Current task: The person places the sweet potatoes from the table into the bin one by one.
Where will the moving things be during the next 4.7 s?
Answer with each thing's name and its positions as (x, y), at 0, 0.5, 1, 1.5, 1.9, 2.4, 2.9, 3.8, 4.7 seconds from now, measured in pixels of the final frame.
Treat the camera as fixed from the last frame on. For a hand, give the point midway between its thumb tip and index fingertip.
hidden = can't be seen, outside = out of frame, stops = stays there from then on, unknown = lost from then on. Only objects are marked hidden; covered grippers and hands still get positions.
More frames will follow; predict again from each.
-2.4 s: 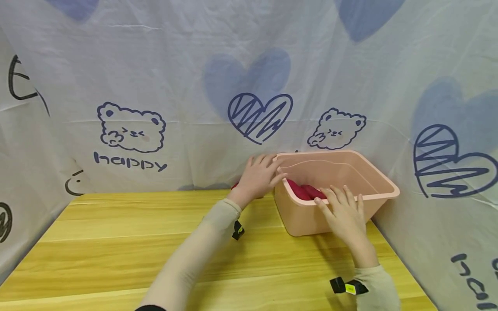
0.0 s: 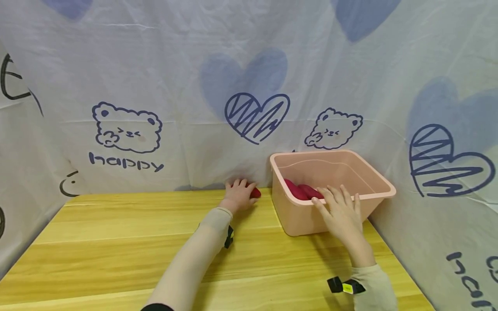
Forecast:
red sweet potato: (246, 190) (247, 190) (246, 192) (246, 193) (245, 196) (243, 195) (242, 193) (243, 187) (244, 177)
left hand: (256, 189) (255, 190) (253, 193) (251, 193) (249, 193) (247, 192) (247, 190) (247, 186) (248, 177)

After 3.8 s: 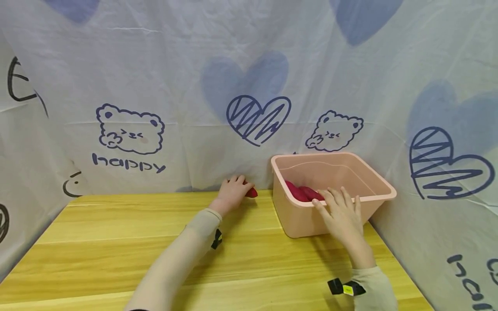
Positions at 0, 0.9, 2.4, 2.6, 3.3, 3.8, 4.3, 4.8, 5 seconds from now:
red sweet potato: (244, 188) (245, 179) (262, 162) (265, 161) (281, 162) (292, 163) (301, 165) (306, 167) (310, 169)
left hand: (248, 187) (249, 178) (267, 163) (268, 163) (279, 161) (292, 165) (298, 166) (305, 169) (308, 169)

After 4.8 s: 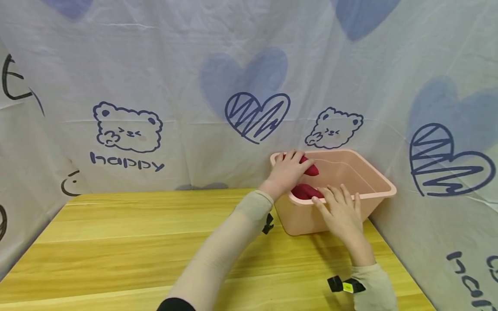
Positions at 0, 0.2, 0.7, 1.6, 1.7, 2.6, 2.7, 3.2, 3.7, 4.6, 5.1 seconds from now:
red sweet potato: (306, 165) (310, 167) (309, 169) (308, 191) stops
left hand: (305, 167) (308, 166) (309, 168) (309, 166) (309, 166) (303, 170) (303, 170) (303, 167) (293, 170) (267, 180) (245, 186)

